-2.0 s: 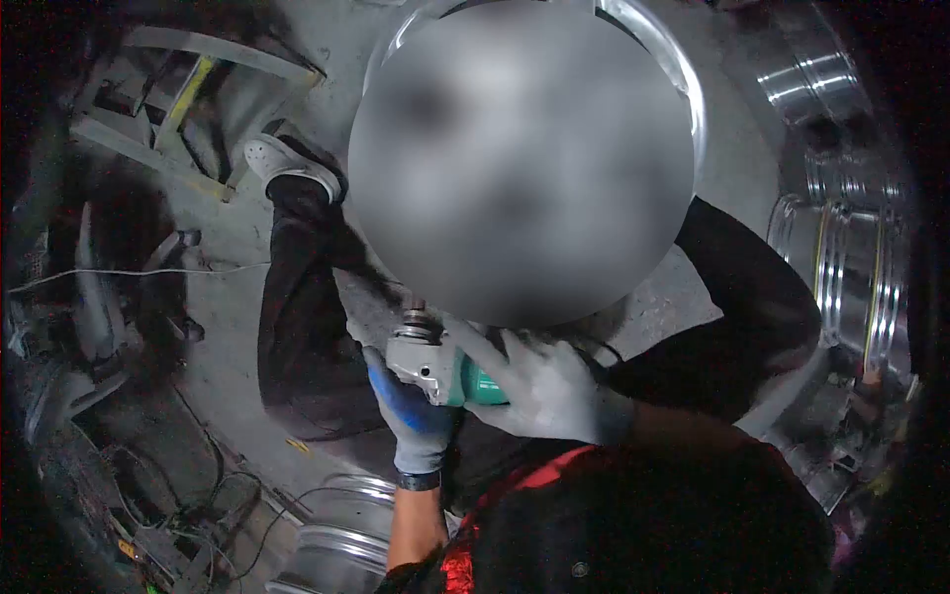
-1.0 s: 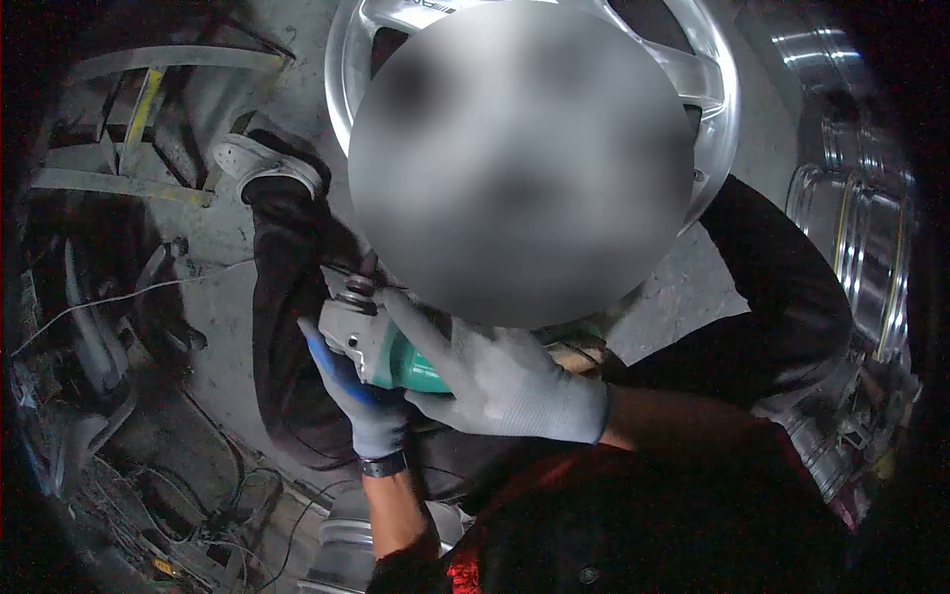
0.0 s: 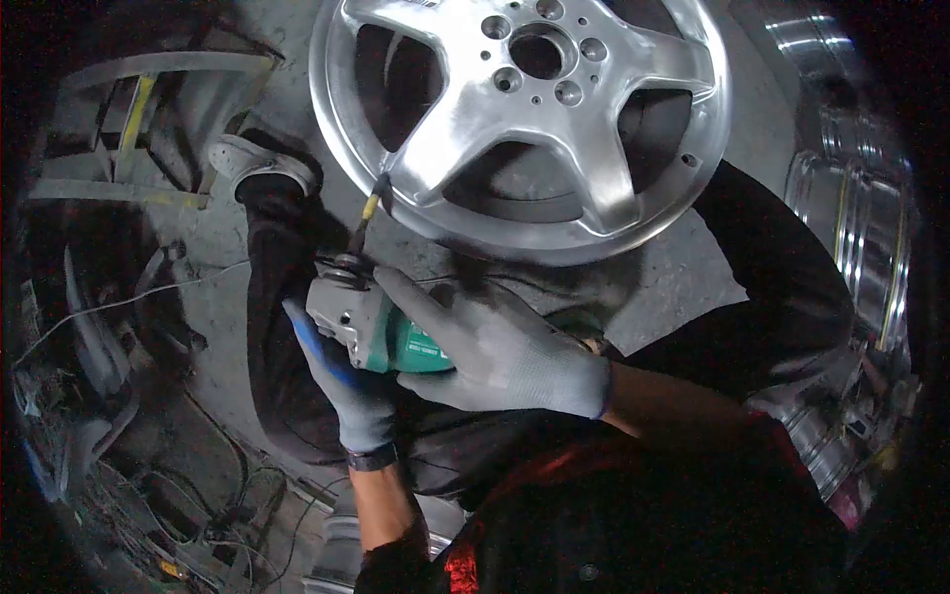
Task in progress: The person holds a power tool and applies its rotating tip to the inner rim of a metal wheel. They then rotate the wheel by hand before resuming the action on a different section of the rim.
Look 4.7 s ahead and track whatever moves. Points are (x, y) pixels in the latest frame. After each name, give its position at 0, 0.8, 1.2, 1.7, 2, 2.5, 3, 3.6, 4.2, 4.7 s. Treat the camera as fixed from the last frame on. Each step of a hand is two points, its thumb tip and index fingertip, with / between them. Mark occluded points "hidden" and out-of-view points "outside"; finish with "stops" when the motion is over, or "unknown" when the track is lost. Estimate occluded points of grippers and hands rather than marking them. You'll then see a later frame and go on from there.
left hand: (306, 316)/(312, 276) (337, 339)/(333, 307) (370, 351)/(388, 311) (344, 349)/(375, 310) (342, 347)/(375, 307) (357, 331)/(378, 293) (350, 329)/(373, 291) (352, 315)/(363, 287) (375, 307)/(371, 274) (362, 338)/(331, 315)
right hand: (415, 371)/(393, 258) (450, 380)/(432, 277) (499, 405)/(485, 294) (493, 399)/(472, 293) (492, 396)/(472, 293) (492, 377)/(485, 266) (487, 378)/(480, 260) (486, 362)/(486, 223) (493, 353)/(489, 225) (481, 366)/(475, 239)

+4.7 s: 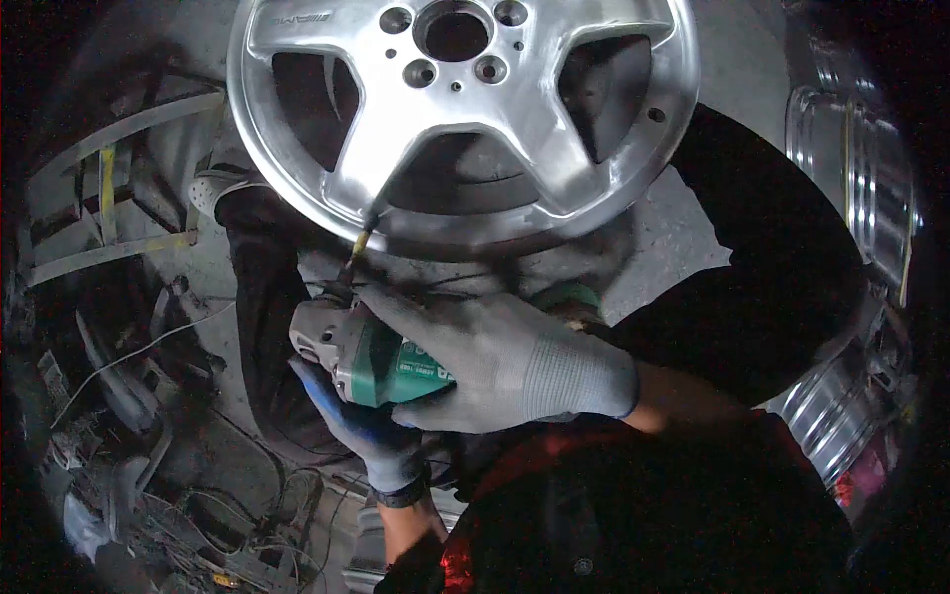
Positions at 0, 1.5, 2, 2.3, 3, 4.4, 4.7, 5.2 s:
left hand: (324, 366)/(301, 343) (332, 372)/(340, 333) (356, 369)/(345, 337) (327, 383)/(313, 360) (334, 389)/(317, 357) (337, 392)/(335, 355) (398, 383)/(384, 351) (371, 387)/(382, 346)
right hand: (412, 394)/(380, 274) (424, 410)/(403, 301) (431, 415)/(401, 311) (400, 423)/(366, 328) (402, 418)/(363, 329) (419, 424)/(379, 325) (475, 430)/(447, 335) (459, 434)/(426, 340)

